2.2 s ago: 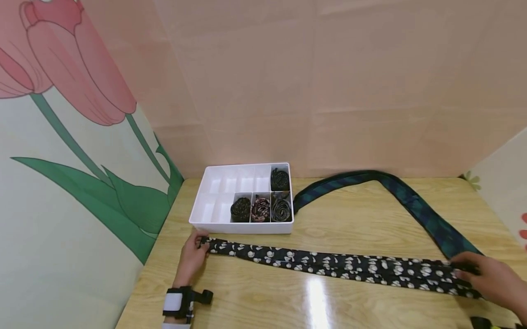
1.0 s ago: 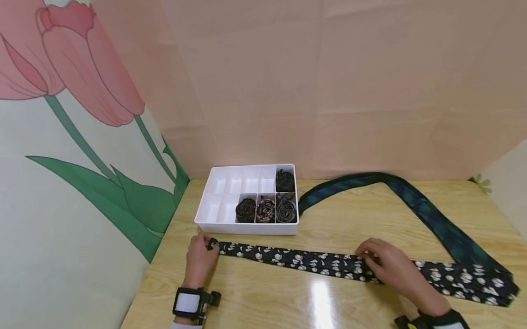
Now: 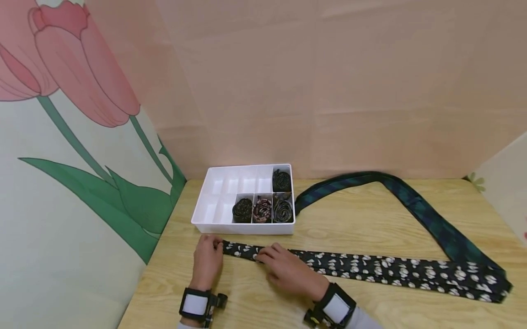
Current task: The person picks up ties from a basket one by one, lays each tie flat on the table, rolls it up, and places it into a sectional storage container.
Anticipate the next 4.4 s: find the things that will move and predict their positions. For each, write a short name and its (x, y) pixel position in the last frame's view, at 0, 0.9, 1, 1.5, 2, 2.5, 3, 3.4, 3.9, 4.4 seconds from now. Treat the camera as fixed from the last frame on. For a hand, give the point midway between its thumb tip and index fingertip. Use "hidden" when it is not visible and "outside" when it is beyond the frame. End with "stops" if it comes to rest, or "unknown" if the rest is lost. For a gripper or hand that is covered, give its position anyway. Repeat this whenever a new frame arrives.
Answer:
black tie with white flowers: (356, 267) (359, 267) (360, 267) (366, 268) (367, 268) (368, 268) (371, 269) (374, 269) stops
left hand: (234, 241) (246, 242) (246, 242) (265, 244) (263, 246) (266, 244) (267, 256) (273, 259) (280, 263) (287, 266)
right hand: (275, 265) (276, 267) (275, 267) (274, 264) (261, 246) (263, 243) (270, 253) (276, 258) (283, 261) (289, 265)

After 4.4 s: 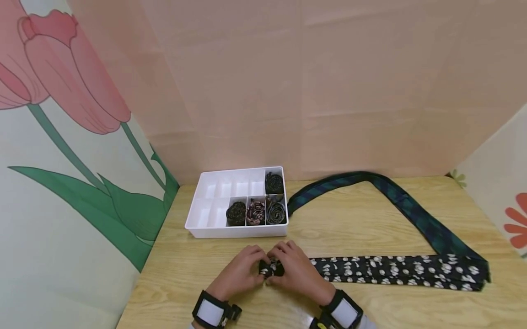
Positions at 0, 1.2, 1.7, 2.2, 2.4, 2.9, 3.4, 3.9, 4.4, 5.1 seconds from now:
black tie with white flowers: (367, 270) (362, 272) (358, 274) (355, 275) (353, 275) (350, 276) (349, 277) (349, 278) (348, 277) (296, 277)
left hand: (280, 271) (287, 273) (290, 273) (291, 274) (292, 275) (294, 276) (299, 277) (302, 280) stops
right hand: (283, 270) (289, 270) (291, 271) (293, 272) (295, 273) (297, 273) (300, 274) (303, 278) (305, 277) (308, 278)

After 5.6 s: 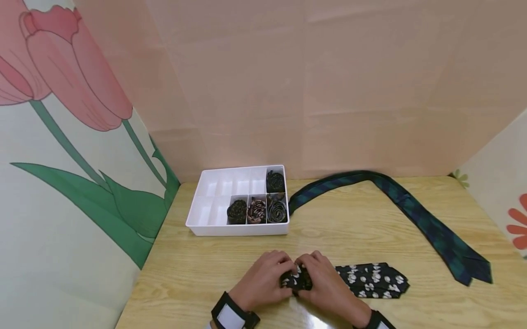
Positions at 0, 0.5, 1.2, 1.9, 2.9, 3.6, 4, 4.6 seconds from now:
black tie with white flowers: (297, 277) (298, 279) (303, 281) (303, 279) (304, 281) (303, 279) (304, 280) (306, 284)
left hand: (308, 281) (311, 282) (314, 284) (310, 281) (317, 284) stops

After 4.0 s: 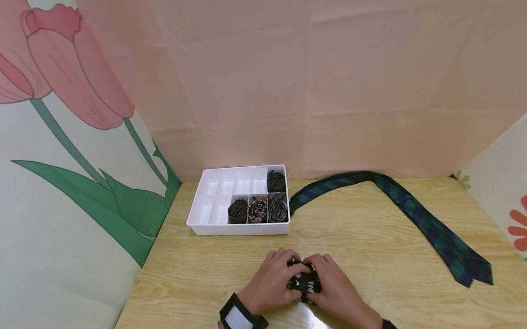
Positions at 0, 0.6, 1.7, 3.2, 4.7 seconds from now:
black tie with white flowers: (305, 280) (307, 284) (309, 282) (298, 262) (267, 200)
left hand: (318, 282) (322, 282) (318, 271) (316, 262) (286, 198)
right hand: (317, 278) (320, 278) (325, 282) (313, 263) (302, 216)

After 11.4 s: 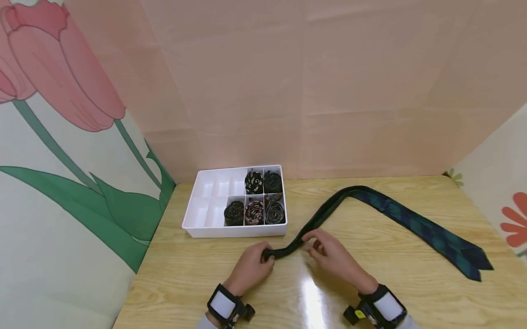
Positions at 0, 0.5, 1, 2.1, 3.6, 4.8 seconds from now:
green and navy plaid tie: (364, 194) (353, 204) (347, 232) (341, 245) (342, 245) (348, 245)
left hand: (288, 256) (269, 266) (242, 258) (218, 245) (234, 242) (252, 246)
right hand: (319, 243) (385, 219) (406, 229) (426, 241) (366, 251) (292, 253)

